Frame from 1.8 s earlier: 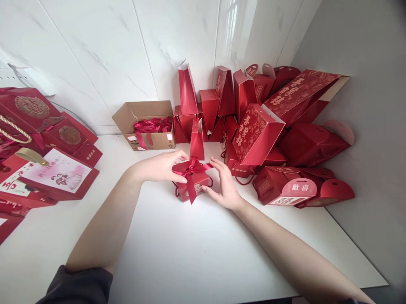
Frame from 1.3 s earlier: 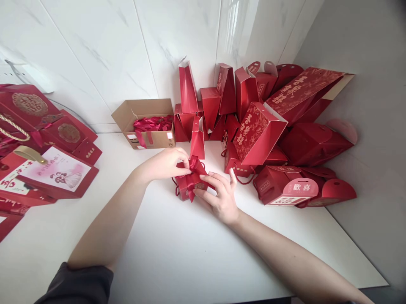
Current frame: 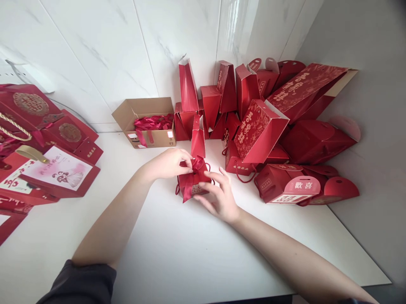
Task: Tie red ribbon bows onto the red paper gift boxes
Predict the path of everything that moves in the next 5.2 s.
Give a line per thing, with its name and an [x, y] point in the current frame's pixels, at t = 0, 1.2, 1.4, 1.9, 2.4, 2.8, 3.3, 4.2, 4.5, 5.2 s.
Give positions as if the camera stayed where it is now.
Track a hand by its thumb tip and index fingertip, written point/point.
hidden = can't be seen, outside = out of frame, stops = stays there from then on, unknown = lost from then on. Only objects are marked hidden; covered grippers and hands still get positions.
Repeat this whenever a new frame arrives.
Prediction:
small red gift box with ribbon bow: [193, 181] [193, 187] [183, 184] [183, 182] [185, 188] [189, 190] [197, 188] [201, 187] stops
left hand: [190, 169]/[191, 175] [187, 161]/[190, 163] [185, 169]/[188, 162] [179, 179]/[175, 170] [180, 178]/[172, 174] [186, 182]/[173, 190] [192, 180]/[184, 186] [189, 185]/[183, 187] [186, 184]/[183, 186] [188, 186]/[178, 188]
right hand: [195, 200]/[197, 190] [208, 176]/[205, 172] [210, 180]/[205, 171] [196, 186]/[193, 193] [196, 182]/[202, 191] [202, 184]/[209, 195] [206, 182]/[217, 190] [210, 181]/[222, 190] [211, 182]/[222, 190] [209, 172]/[223, 181]

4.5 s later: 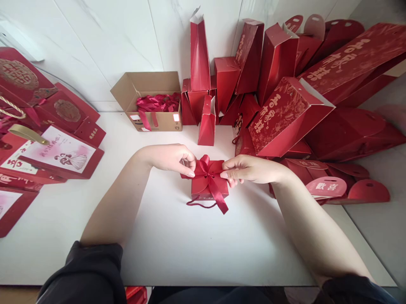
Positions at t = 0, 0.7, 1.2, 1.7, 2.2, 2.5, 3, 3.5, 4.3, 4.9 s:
left hand: [193, 175]/[189, 176] [194, 178]/[183, 178] [194, 180]/[181, 178] [210, 174]/[210, 169] [207, 173]/[208, 171] [206, 173]/[209, 173] [200, 169]/[202, 166] [202, 167]/[195, 168] [202, 166]/[181, 167] [203, 177]/[198, 157]
right hand: [221, 176]/[232, 184] [220, 165]/[234, 174] [220, 165]/[233, 173] [221, 175]/[227, 183] [219, 165]/[231, 171] [216, 166]/[230, 169] [225, 154]/[222, 152] [219, 166]/[225, 172] [223, 153]/[224, 156] [225, 165]/[219, 159]

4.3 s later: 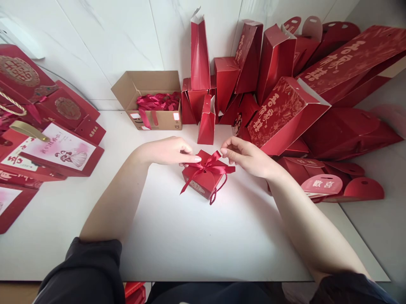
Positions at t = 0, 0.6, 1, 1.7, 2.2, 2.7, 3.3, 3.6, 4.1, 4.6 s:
small red gift box with ribbon bow: [204, 175] [204, 176] [208, 177] [213, 179] [212, 179] [212, 179] [212, 180] [212, 180] [211, 178] [212, 174]
left hand: [201, 163]/[180, 164] [202, 174]/[197, 155] [199, 177]/[180, 185] [199, 179]/[190, 183] [196, 182]/[186, 183] [211, 166]/[212, 157] [209, 173]/[210, 175] [208, 173]/[209, 171] [200, 167]/[201, 161] [199, 191]/[215, 146]
right hand: [223, 150]/[223, 154] [224, 162]/[218, 157] [216, 166]/[224, 171] [223, 171]/[233, 179] [222, 170]/[234, 178] [221, 160]/[234, 174] [219, 159]/[230, 174] [220, 156]/[235, 166] [231, 158]/[231, 159] [229, 176]/[225, 148]

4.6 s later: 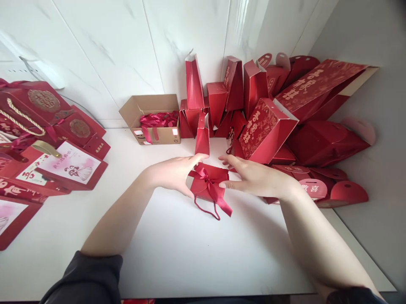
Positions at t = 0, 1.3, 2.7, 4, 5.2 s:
small red gift box with ribbon bow: [208, 182] [199, 160] [196, 164] stops
left hand: [196, 199]/[210, 158] [190, 167]/[188, 145] [184, 183]/[178, 183] [189, 158]/[187, 161] [189, 159]/[184, 165]
right hand: [223, 183]/[219, 159] [204, 178]/[211, 145] [205, 180]/[207, 148] stops

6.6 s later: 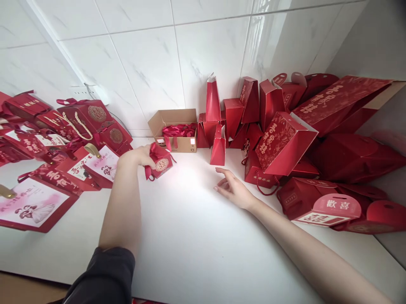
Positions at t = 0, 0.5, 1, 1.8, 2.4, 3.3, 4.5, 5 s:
small red gift box with ribbon bow: [173, 164] [144, 148] [146, 145] [147, 139] [144, 139] [139, 139] stops
right hand: [217, 188]/[216, 171] [217, 188]/[215, 174] [218, 188]/[215, 174] [218, 189]/[214, 177] [218, 188]/[213, 177] [218, 181]/[211, 171] [330, 143]/[325, 123] [368, 150]/[350, 136]

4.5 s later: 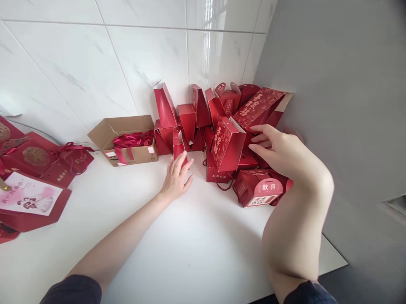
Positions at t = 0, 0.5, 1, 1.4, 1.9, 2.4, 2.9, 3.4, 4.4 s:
red gift box with rounded flaps and cord handle: [258, 187] [259, 186] [186, 208] [175, 202] [180, 187] [183, 191] [176, 191] stops
left hand: [193, 177]/[195, 161] [262, 191]/[257, 190] [166, 188]/[176, 194] [150, 187]/[161, 189] [159, 184]/[162, 183] [165, 191]/[165, 197] [158, 183]/[155, 196] [158, 185]/[161, 191] [156, 189]/[171, 189]
right hand: [254, 146]/[250, 130] [271, 151]/[262, 141] [216, 184]/[208, 178] [191, 195]/[189, 190] [197, 169]/[189, 170] [202, 179]/[186, 185] [191, 191]/[183, 193] [193, 196]/[187, 207] [196, 196]/[180, 201]

